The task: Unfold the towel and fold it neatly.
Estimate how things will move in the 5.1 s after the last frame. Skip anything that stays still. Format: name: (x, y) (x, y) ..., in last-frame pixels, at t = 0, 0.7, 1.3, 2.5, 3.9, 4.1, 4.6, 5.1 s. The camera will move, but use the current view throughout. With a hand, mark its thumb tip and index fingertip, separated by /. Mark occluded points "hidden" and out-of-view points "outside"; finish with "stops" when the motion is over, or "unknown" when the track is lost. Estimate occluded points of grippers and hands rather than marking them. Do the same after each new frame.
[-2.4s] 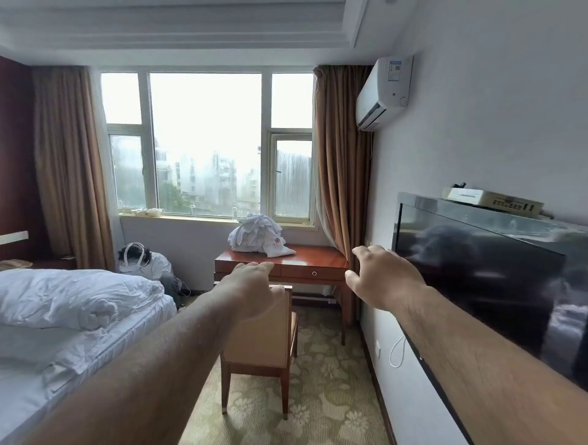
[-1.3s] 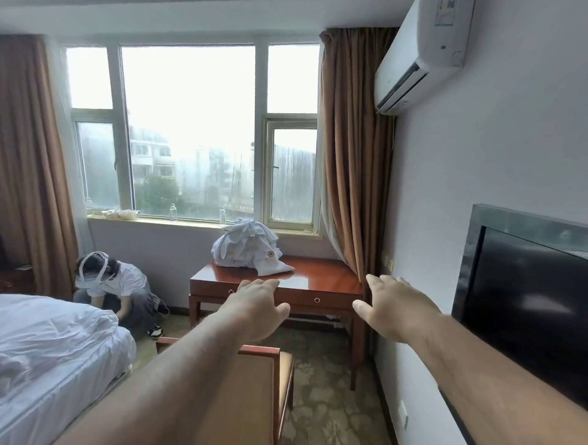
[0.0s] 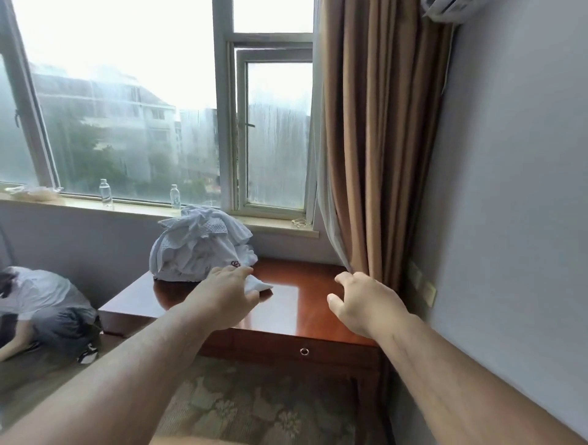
white towel with ribbed border: (207, 225) (207, 225) (207, 225) (207, 225) (208, 227) (216, 218) (277, 223) (306, 237)
left hand: (257, 289)/(251, 262) (282, 235)/(279, 224) (261, 230)/(255, 226) (226, 226)/(215, 224) (208, 220)/(203, 221) (219, 214)/(217, 212) (279, 221)/(283, 216) (304, 232)/(306, 228)
right hand: (329, 290)/(337, 274) (330, 226)/(333, 218) (291, 227)/(292, 222) (258, 234)/(261, 234) (216, 223)/(219, 226) (221, 213)/(220, 215) (286, 211)/(280, 217) (312, 228)/(313, 229)

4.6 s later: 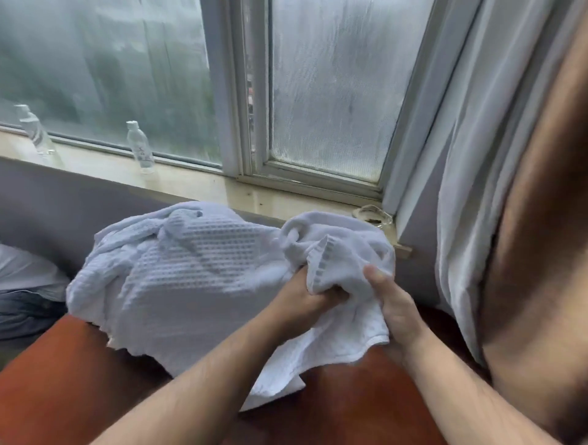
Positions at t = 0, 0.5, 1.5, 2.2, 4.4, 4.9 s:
white towel with ribbed border: (331, 280) (406, 309) (332, 280) (332, 280) hidden hidden
bunch of white waffle and dark-logo towels: (175, 284) (175, 284) (180, 261) (190, 281) (359, 341) (393, 318)
left hand: (339, 289)/(356, 276) (405, 301)/(409, 289) (166, 227)/(157, 206) (162, 246)/(158, 244) (336, 292)/(324, 261) (200, 261)/(187, 238)
right hand: (366, 262)/(341, 262) (426, 290)/(423, 282) (204, 213)/(233, 221) (183, 238)/(189, 237) (368, 297)/(383, 299) (253, 248)/(262, 252)

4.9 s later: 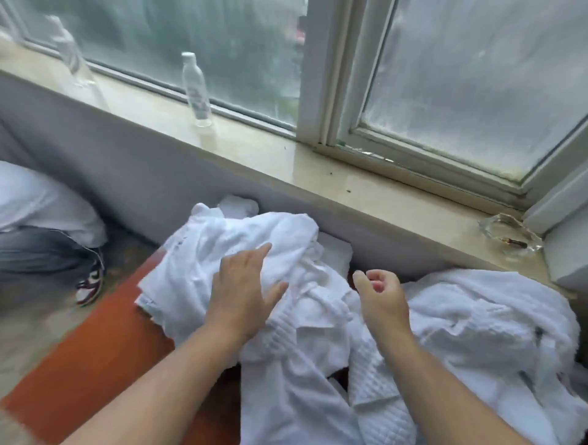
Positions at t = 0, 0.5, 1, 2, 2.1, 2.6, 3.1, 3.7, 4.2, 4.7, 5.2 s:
bunch of crumpled white towels: (266, 294) (252, 295) (262, 301) outside outside (480, 371) (483, 359) (484, 376) (476, 367) (486, 394) (479, 389)
white towel with red flower logo: (257, 243) (249, 260) (258, 261) outside outside (538, 335) (527, 326) (538, 347) (528, 324) (559, 372) outside
left hand: (285, 280)/(267, 242) (214, 260)/(184, 248) (209, 279)/(207, 259) outside outside/(580, 340) (522, 364)/(426, 302) (529, 350)/(439, 295) (459, 376)/(404, 326) (442, 355)/(396, 308) (426, 380)/(412, 334) (557, 426)/(545, 363)
right hand: (356, 270)/(364, 273) (292, 253)/(315, 260) (304, 254)/(294, 262) outside outside (569, 348)/outside (567, 334)/outside (517, 382)/(560, 358) (508, 355)/(543, 348) outside outside

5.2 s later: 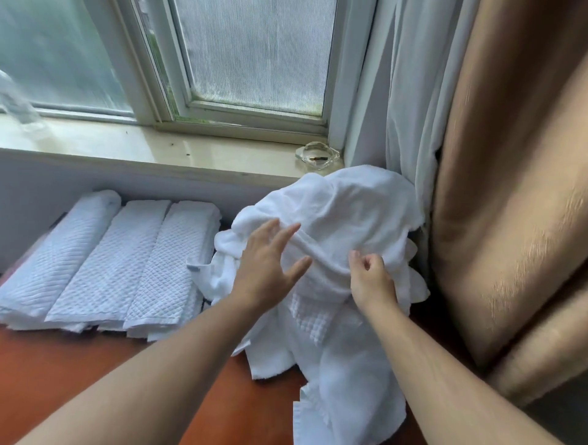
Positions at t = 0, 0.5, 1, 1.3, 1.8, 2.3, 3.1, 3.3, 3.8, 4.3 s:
white towel with red flower logo: (335, 225) (333, 221) (329, 241) (312, 269) outside (198, 412) (187, 406) (172, 415) outside (144, 436)
left hand: (309, 256)/(298, 219) (322, 249)/(321, 228) (315, 257)/(314, 247) (287, 290)/(291, 277) (149, 443)/(158, 418) (193, 395)/(208, 370) (181, 362)/(186, 359) (125, 354)/(130, 344) (97, 444)/(112, 420) (99, 408)/(104, 376)
right hand: (355, 249)/(354, 265) (374, 231)/(370, 264) (375, 253)/(361, 280) (372, 260)/(349, 273) (255, 401)/(270, 382) (236, 375)/(243, 385) (224, 360)/(233, 378) (200, 379)/(216, 389) (147, 426)/(158, 434) (177, 393)/(179, 405)

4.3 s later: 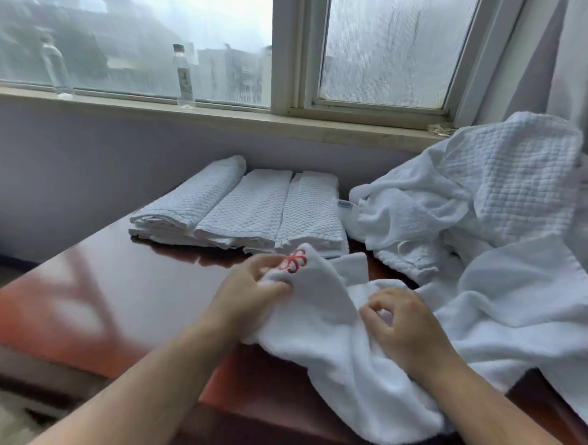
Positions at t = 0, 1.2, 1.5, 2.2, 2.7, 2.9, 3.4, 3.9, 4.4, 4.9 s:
white towel with red flower logo: (340, 339) (330, 305) (313, 320) (305, 365) (282, 357) (275, 358) (283, 341) (278, 345) (268, 350) (283, 352)
left hand: (290, 289)/(289, 261) (298, 320)/(284, 315) (289, 247)/(274, 272) (276, 312)/(272, 298) (232, 290)/(245, 293) (196, 289)/(211, 280) (168, 304)/(205, 267) (177, 299)/(145, 303) (183, 271)/(170, 269) (289, 299)/(300, 292)
right hand: (361, 307)/(365, 321) (385, 300)/(375, 305) (353, 290)/(365, 290) (346, 298)/(359, 299) (300, 292)/(296, 277) (273, 303)/(297, 329) (290, 310)/(297, 282) (263, 313)/(275, 284) (260, 316)/(268, 289) (330, 298)/(341, 315)

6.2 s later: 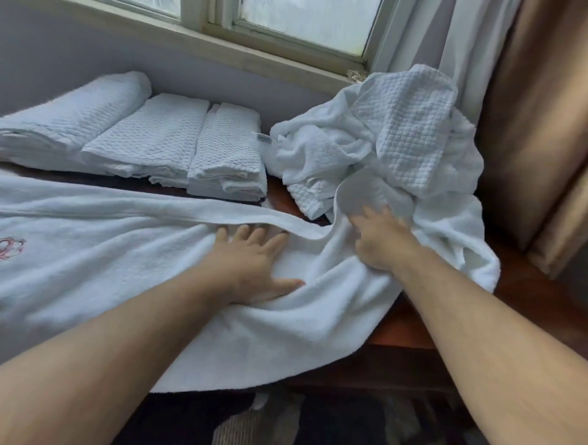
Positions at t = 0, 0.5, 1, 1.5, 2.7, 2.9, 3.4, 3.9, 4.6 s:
white towel with red flower logo: (211, 280) (227, 287) (239, 298) (242, 309) (246, 309) (248, 305) (233, 281) (257, 285) (266, 297)
left hand: (301, 281)/(286, 230) (280, 246)/(270, 222) (287, 266)/(288, 232) (287, 290)/(295, 249) (273, 245)/(286, 237) (272, 242)/(275, 211) (251, 219)/(254, 195) (268, 218)/(275, 207) (262, 231)/(277, 230)
right hand: (365, 234)/(352, 213) (348, 243)/(353, 249) (315, 239)/(330, 257) (305, 253)/(331, 237) (340, 243)/(335, 257) (336, 235)/(339, 243) (306, 213)/(301, 200) (334, 221)/(331, 221) (359, 242)/(364, 239)

